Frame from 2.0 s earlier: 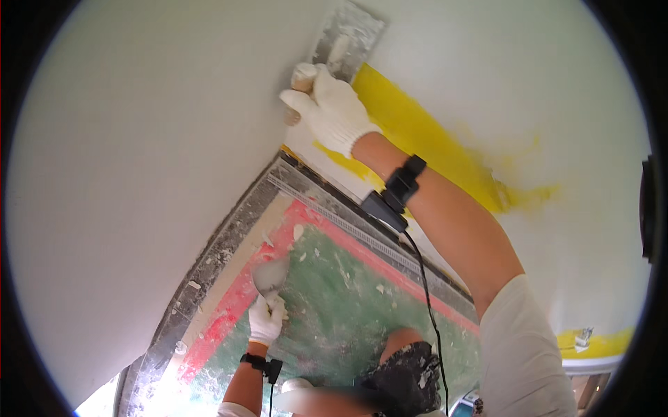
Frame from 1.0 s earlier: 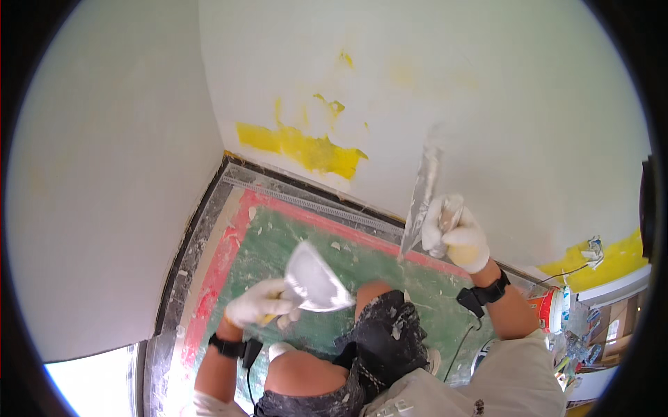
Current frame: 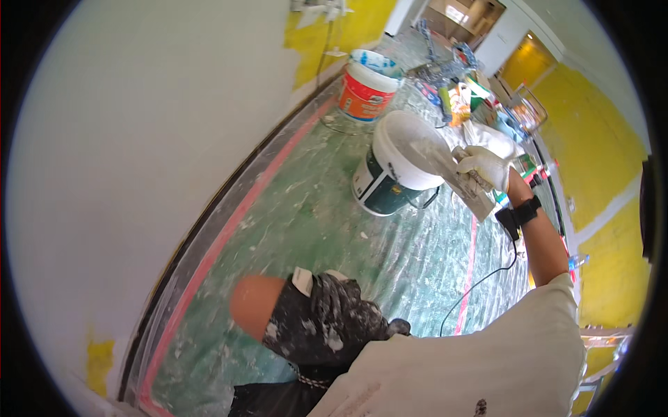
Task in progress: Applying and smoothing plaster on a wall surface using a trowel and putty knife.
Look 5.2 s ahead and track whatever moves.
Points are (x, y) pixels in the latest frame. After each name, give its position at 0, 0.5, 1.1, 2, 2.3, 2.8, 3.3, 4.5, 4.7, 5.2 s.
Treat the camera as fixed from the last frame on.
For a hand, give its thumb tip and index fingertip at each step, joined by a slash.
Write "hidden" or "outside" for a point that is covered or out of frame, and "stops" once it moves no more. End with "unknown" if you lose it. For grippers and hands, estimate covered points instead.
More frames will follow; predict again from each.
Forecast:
rectangular steel trowel with wooden handle: (459, 179) (381, 164) (425, 169) (226, 191) (203, 308) (174, 299) outside (68, 372) (70, 363) (138, 220)
wide putty knife with yellow handle: (106, 375) (49, 310) (76, 235) (195, 298) (196, 398) outside outside (198, 412) (196, 415) (194, 416)
left hand: outside/(126, 408) (76, 360)/(88, 331) (98, 284)/(118, 289) (194, 346)/(188, 346) outside outside outside (215, 411)/(214, 410) stops
right hand: (453, 167)/(452, 167) (387, 169)/(386, 168) (417, 169)/(416, 174) (261, 200)/(235, 181) (232, 278)/(212, 291) (268, 328)/(243, 335) outside (100, 406)/(89, 389) (102, 400)/(90, 382) (164, 265)/(156, 253)

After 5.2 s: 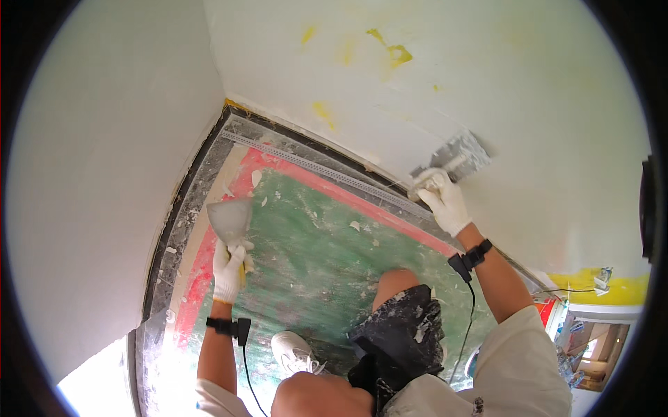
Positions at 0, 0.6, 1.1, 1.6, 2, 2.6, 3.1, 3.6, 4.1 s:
rectangular steel trowel with wooden handle: (452, 163) (401, 225) (385, 269) (326, 265) (365, 185) (389, 126) (465, 7) (324, 150) (372, 12)
wide putty knife with yellow handle: (231, 224) (368, 292) (297, 221) (296, 227) (237, 222) (238, 215) (227, 214) stops
left hand: (244, 245)/(244, 243) (340, 320)/(339, 319) (297, 276)/(298, 257) (259, 245)/(283, 212) (245, 250)/(244, 242) (246, 243)/(244, 243) (240, 245)/(236, 233) (240, 247)/(238, 243) (239, 240)/(238, 235)
right hand: (420, 191)/(424, 180) (420, 276)/(430, 264) (372, 300)/(364, 279) (326, 268)/(315, 239) (350, 207)/(356, 196) (374, 163)/(377, 152) (434, 99)/(443, 86) (313, 169)/(316, 158) (374, 63)/(375, 61)

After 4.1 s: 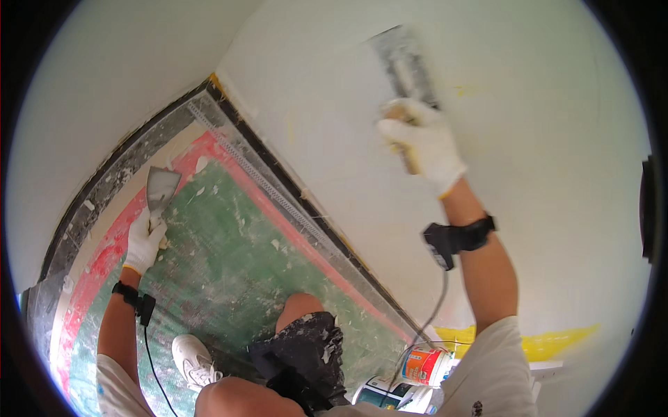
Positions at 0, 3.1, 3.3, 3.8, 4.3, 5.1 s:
rectangular steel trowel with wooden handle: (407, 83) (290, 234) (302, 196) (239, 100) (249, 88) outside
wide putty knife with yellow handle: (161, 191) (214, 229) (174, 210) (163, 207) (162, 206) (162, 199)
left hand: (164, 223)/(163, 216) (206, 261)/(205, 262) (165, 240)/(167, 241) (159, 233)/(159, 236) (159, 234)/(160, 235) (158, 225)/(160, 225)
right hand: (386, 121)/(381, 118) (300, 270)/(294, 277) (288, 239)/(291, 228) (227, 130)/(235, 123) (233, 115)/(247, 110) outside/(387, 1)

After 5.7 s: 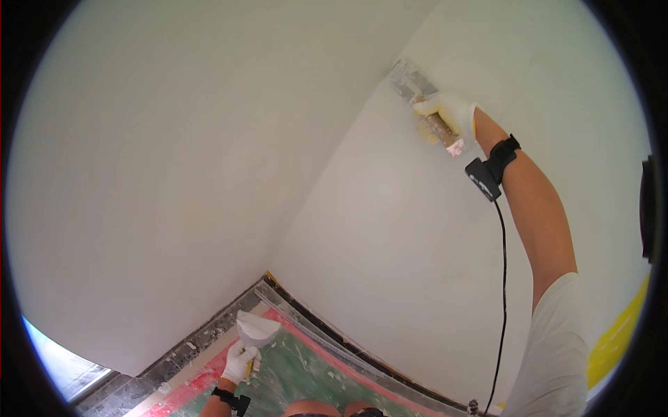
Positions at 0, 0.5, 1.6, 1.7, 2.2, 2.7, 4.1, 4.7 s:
rectangular steel trowel with wooden handle: (421, 96) (420, 205) (322, 346) (319, 347) (362, 356) (455, 360) (557, 106) (386, 89)
wide putty knife with yellow handle: (255, 332) (313, 349) (253, 354) (250, 353) (277, 344) (390, 296) (425, 88) (307, 187)
left hand: (254, 350)/(255, 351) (298, 361)/(295, 367) (248, 377)/(246, 376) (245, 379)/(246, 371) (268, 364)/(266, 363) (394, 334)/(383, 334) (454, 96)/(420, 84) (291, 185)/(289, 181)
right hand: (414, 106)/(415, 106) (462, 182)/(439, 201) (329, 372)/(328, 367) (328, 373)/(327, 367) (360, 380)/(357, 373) (461, 371)/(452, 379) (548, 91)/(517, 68) (366, 88)/(373, 92)

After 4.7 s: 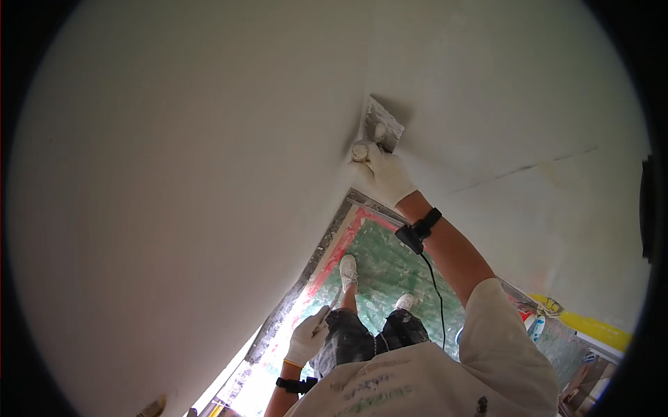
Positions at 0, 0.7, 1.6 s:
rectangular steel trowel with wooden handle: (380, 130) (506, 201) (493, 301)
wide putty knife with yellow handle: (332, 304) (348, 305) (464, 361)
left hand: (326, 329)/(327, 309) (347, 332)/(347, 330) (441, 394)/(431, 385)
right hand: (354, 166)/(364, 154) (473, 223)/(479, 209) (493, 336)/(489, 331)

